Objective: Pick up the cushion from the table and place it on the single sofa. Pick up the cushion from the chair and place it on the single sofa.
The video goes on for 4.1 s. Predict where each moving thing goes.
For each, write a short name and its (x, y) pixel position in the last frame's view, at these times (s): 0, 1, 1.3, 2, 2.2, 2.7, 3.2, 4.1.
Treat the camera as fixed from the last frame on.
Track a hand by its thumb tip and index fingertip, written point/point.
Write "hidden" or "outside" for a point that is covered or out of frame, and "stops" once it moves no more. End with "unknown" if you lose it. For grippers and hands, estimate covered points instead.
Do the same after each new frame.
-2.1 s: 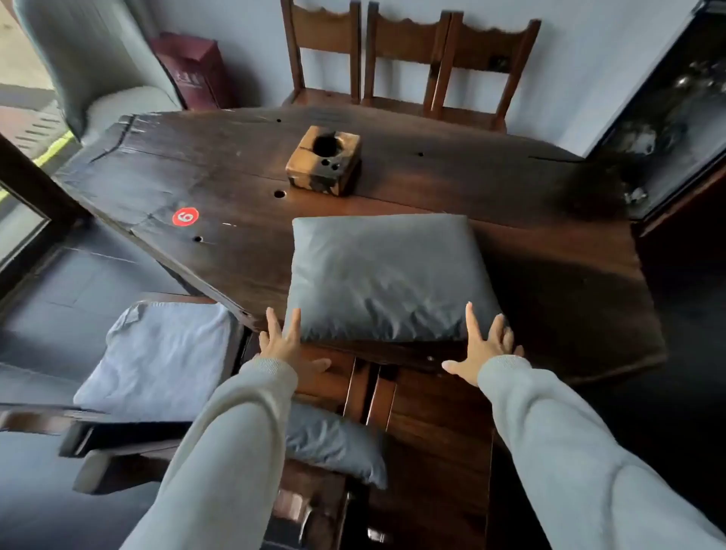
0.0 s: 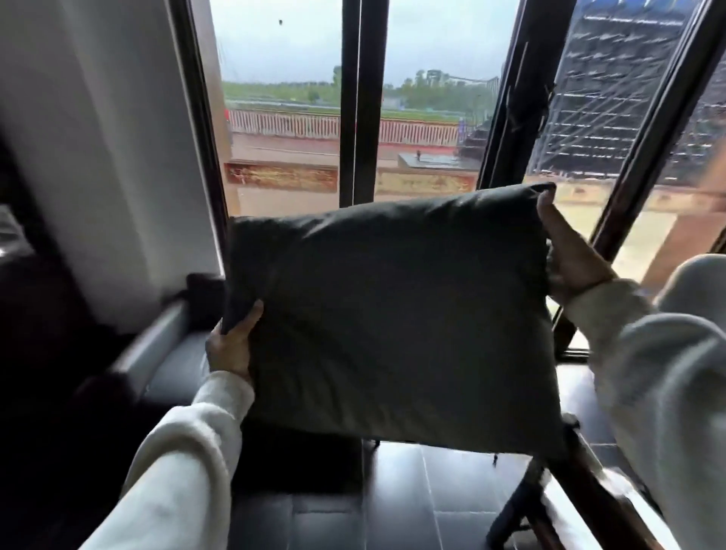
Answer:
large dark gray cushion: (391, 321) (283, 233) (281, 220) (307, 259) (317, 274) (320, 286) (322, 283) (295, 226)
left hand: (261, 303)/(257, 309) (229, 210)/(219, 221) (241, 210)/(233, 216) (277, 262)/(266, 261) (286, 280)/(277, 279) (290, 277)/(271, 277) (299, 283)/(284, 272) (388, 236)/(404, 225)
right hand: (541, 193)/(498, 215) (326, 223)/(342, 224) (324, 222)/(337, 224) (338, 263)/(353, 266) (347, 273)/(358, 276) (348, 283)/(356, 286) (350, 287)/(369, 284) (393, 237)/(430, 240)

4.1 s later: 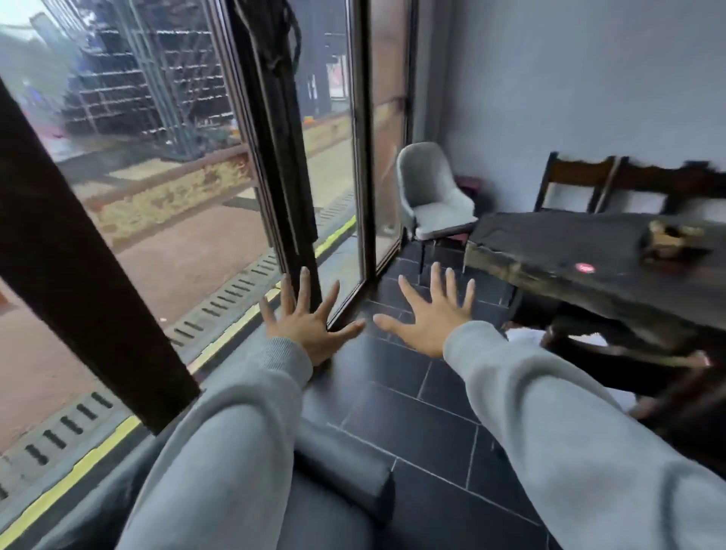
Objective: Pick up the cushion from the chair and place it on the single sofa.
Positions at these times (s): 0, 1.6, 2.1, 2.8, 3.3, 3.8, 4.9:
small narrow gray cushion: hidden outside outside outside outside outside (350, 505)
left hand: (366, 321)/(336, 278) outside outside outside/(700, 419) outside/(715, 368) outside/(707, 260) outside
right hand: (375, 314)/(401, 274) outside outside outside outside outside (446, 417)/(401, 363)

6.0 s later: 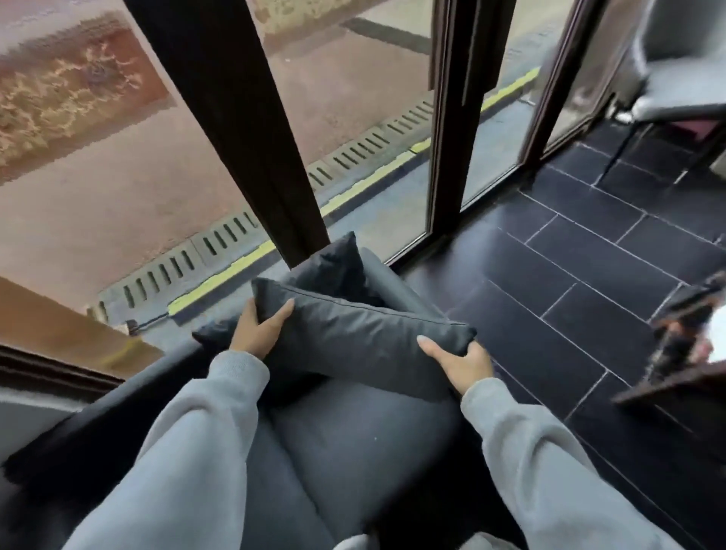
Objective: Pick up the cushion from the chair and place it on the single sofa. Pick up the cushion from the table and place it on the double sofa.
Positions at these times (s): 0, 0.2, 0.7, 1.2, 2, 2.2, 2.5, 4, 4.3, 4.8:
small narrow gray cushion: (361, 340) (380, 352) (409, 356) (412, 355) outside hidden hidden hidden hidden hidden
left hand: (292, 297)/(266, 292) (330, 302)/(322, 304) (384, 322)/(380, 315) (388, 320)/(381, 310) outside unknown
right hand: (419, 335)/(446, 340) (432, 376)/(442, 387) (449, 394)/(456, 396) (442, 385)/(455, 388) outside unknown

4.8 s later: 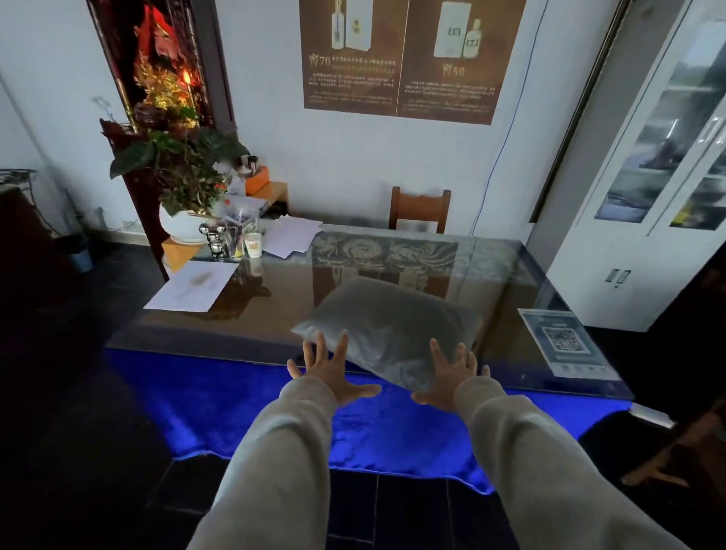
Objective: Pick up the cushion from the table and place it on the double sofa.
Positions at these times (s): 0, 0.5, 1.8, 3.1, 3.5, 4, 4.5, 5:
large dark gray cushion: (388, 329) (388, 329) (423, 255) (592, 397) outside hidden hidden hidden
left hand: (379, 388)/(345, 331) (357, 371)/(344, 320) (384, 197)/(364, 192) (554, 313)/(562, 306) (716, 546)/outside unknown
right hand: (414, 392)/(436, 337) (410, 399)/(429, 338) (460, 265)/(480, 267) (651, 450)/(698, 526) outside unknown

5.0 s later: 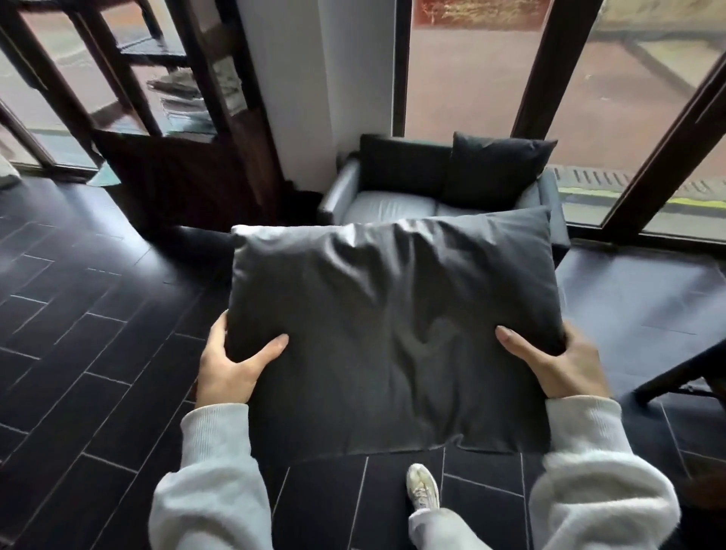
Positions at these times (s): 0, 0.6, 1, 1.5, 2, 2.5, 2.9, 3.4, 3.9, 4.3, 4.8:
large dark gray cushion: (397, 338) (427, 168) (381, 110) (387, 95) (405, 75) (404, 91) (403, 105) (401, 127) (403, 124) (404, 129) (402, 101)
left hand: (283, 337)/(246, 307) (347, 208)/(317, 191) (329, 150)/(308, 139) (343, 127)/(325, 125) (355, 102)/(339, 107) (358, 106)/(351, 119) (369, 115)/(364, 125) (372, 132)/(367, 138) (386, 141)/(380, 130) (386, 149)/(387, 135) (383, 121)/(374, 112)
right hand: (496, 333)/(516, 324) (490, 205)/(502, 195) (440, 139)/(454, 143) (434, 117)/(448, 126) (440, 106)/(456, 106) (446, 109)/(448, 124) (439, 112)/(447, 133) (433, 143)/(443, 147) (426, 145)/(439, 134) (421, 151)/(429, 138) (401, 127)/(407, 115)

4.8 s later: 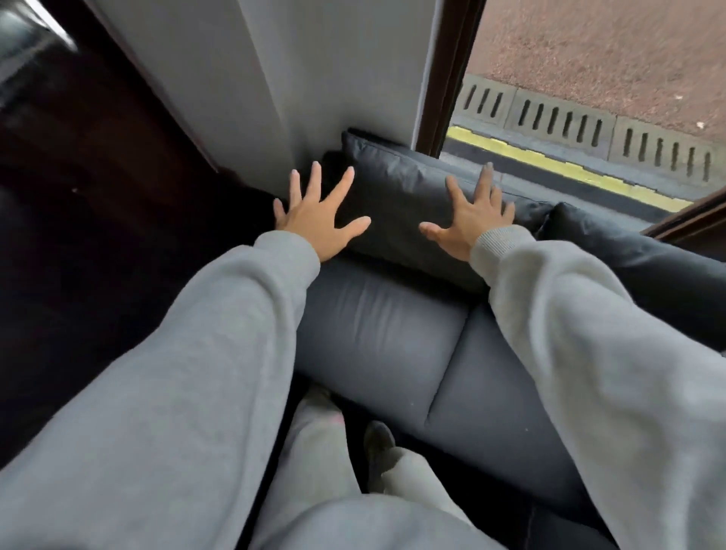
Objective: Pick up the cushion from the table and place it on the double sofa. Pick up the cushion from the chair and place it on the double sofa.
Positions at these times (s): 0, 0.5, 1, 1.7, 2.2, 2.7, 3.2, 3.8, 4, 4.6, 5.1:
left hand: (365, 218)/(348, 169) (128, 306)/(74, 245) outside unknown
right hand: (419, 223)/(448, 174) (125, 283)/(153, 189) outside unknown

